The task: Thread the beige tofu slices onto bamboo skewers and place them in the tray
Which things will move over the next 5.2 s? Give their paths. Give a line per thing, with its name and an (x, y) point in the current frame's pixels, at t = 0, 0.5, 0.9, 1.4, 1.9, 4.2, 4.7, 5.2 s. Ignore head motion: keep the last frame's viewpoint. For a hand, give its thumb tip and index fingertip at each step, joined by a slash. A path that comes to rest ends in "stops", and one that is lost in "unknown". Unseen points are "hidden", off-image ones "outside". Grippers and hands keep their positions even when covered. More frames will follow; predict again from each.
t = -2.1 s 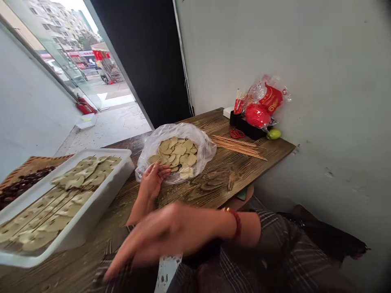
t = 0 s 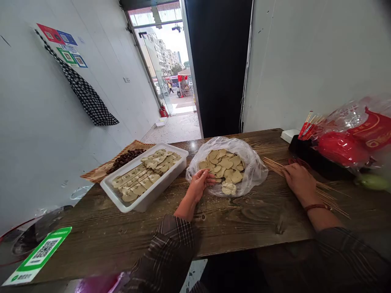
white plastic bag of tofu slices: (226, 166) (226, 166) (227, 165) (224, 167) (224, 165) (230, 172) (233, 175) (228, 173)
left hand: (210, 170)/(210, 171) (211, 169)/(212, 170) (206, 167)/(205, 165) (212, 158)/(206, 146) (213, 146)/(212, 148) (212, 149)/(210, 146) (223, 158)/(220, 162) unknown
right hand: (284, 171)/(283, 173) (287, 167)/(288, 167) (286, 169)/(284, 167) (241, 155)/(248, 144) (246, 148)/(243, 151) (248, 143)/(251, 152) (247, 148)/(247, 152) (240, 151)/(237, 144)

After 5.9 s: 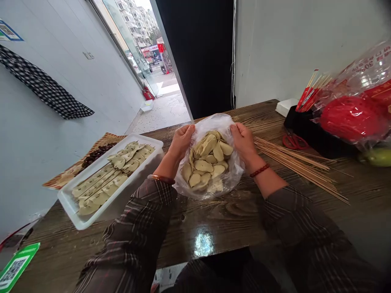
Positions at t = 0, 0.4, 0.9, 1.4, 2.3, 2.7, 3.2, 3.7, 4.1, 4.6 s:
white plastic bag of tofu slices: (209, 158) (212, 166) (209, 171) (207, 167) (210, 176) (208, 177) (209, 163) (206, 161) (204, 158) (202, 162)
left hand: (197, 127)/(194, 136) (199, 138)/(194, 147) (194, 150)/(196, 145) (185, 140)/(185, 137) (189, 156)/(190, 153) (192, 204)/(187, 168) (201, 184)/(189, 156) (202, 185)/(193, 161) (203, 191)/(201, 182) (200, 192)/(196, 194)
right hand: (231, 126)/(230, 134) (228, 127)/(231, 136) (226, 142)/(222, 143) (225, 129)/(222, 130) (224, 141)/(219, 140) (213, 149)/(209, 143) (225, 137)/(221, 135) (220, 174)/(219, 154) (226, 193)/(224, 184) (224, 200)/(221, 193)

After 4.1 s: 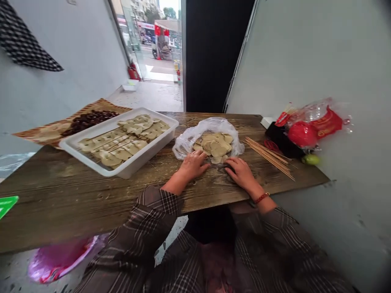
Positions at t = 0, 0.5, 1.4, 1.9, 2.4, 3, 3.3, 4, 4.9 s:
bamboo skewer: hidden hidden hidden (271, 151) (262, 168) (248, 195) (250, 198) (245, 198) (233, 198)
left hand: (209, 165)/(207, 159) (207, 165)/(202, 168) (201, 158)/(204, 155) (201, 153)/(203, 153) (202, 153)/(204, 153) (207, 154)/(207, 155) (204, 151)/(206, 149) (209, 152)/(206, 148) (212, 153)/(208, 150)
right hand: (226, 168)/(224, 163) (228, 170)/(225, 166) (260, 155)/(260, 156) (265, 147)/(263, 148) unknown

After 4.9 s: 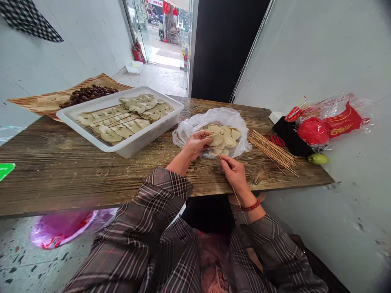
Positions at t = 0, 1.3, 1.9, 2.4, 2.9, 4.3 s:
bamboo skewer: (233, 187) (232, 186) (233, 188) (234, 188) (233, 188) (232, 177)
beige tofu slice: (216, 140) (217, 142) (217, 142) (218, 143) (219, 142) (227, 151)
left hand: (216, 139)/(212, 136) (218, 141)/(214, 140) (217, 139)/(213, 140) (221, 141)/(216, 142) (217, 143)/(215, 142) (226, 148)/(221, 153)
right hand: (221, 161)/(216, 157) (222, 160)/(217, 157) (222, 161)/(218, 160) (223, 160)/(219, 160) (222, 160)/(219, 161) (229, 158)/(224, 160)

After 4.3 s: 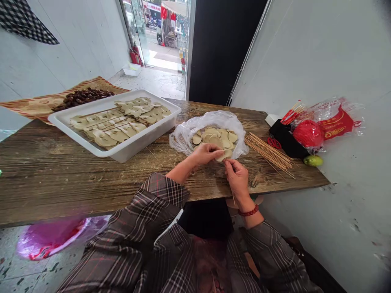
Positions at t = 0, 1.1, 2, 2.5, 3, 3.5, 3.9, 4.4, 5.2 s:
beige tofu slice: (224, 155) (224, 154) (217, 157) stops
left hand: (222, 151)/(218, 156) (210, 142)/(212, 143) (205, 132)/(203, 136) (205, 133)/(203, 133) (205, 136)/(205, 134) (209, 138)/(206, 137) (207, 136)/(205, 136) (210, 138)/(208, 138) (209, 141)/(207, 138)
right hand: (226, 162)/(221, 163) (227, 161)/(221, 161) (220, 165)/(217, 165) stops

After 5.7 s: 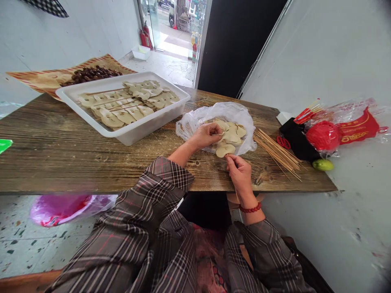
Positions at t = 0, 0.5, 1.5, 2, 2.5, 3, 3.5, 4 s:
bamboo skewer: (232, 173) (231, 170) (232, 170) (234, 167) stops
beige tofu slice: (225, 150) (225, 147) (227, 147) (231, 150) (237, 148) stops
beige tofu slice: (222, 129) (225, 134) (229, 135) (233, 141) stops
left hand: (223, 139)/(220, 135) (227, 136)/(222, 135) (229, 138)/(226, 136) (233, 140)/(231, 139) (213, 132)/(216, 129) (218, 132)/(221, 131) (219, 132)/(222, 132) (217, 134)/(219, 134)
right hand: (228, 157)/(223, 158) (227, 157)/(223, 157) (229, 157)/(224, 158) (234, 155)/(230, 159) stops

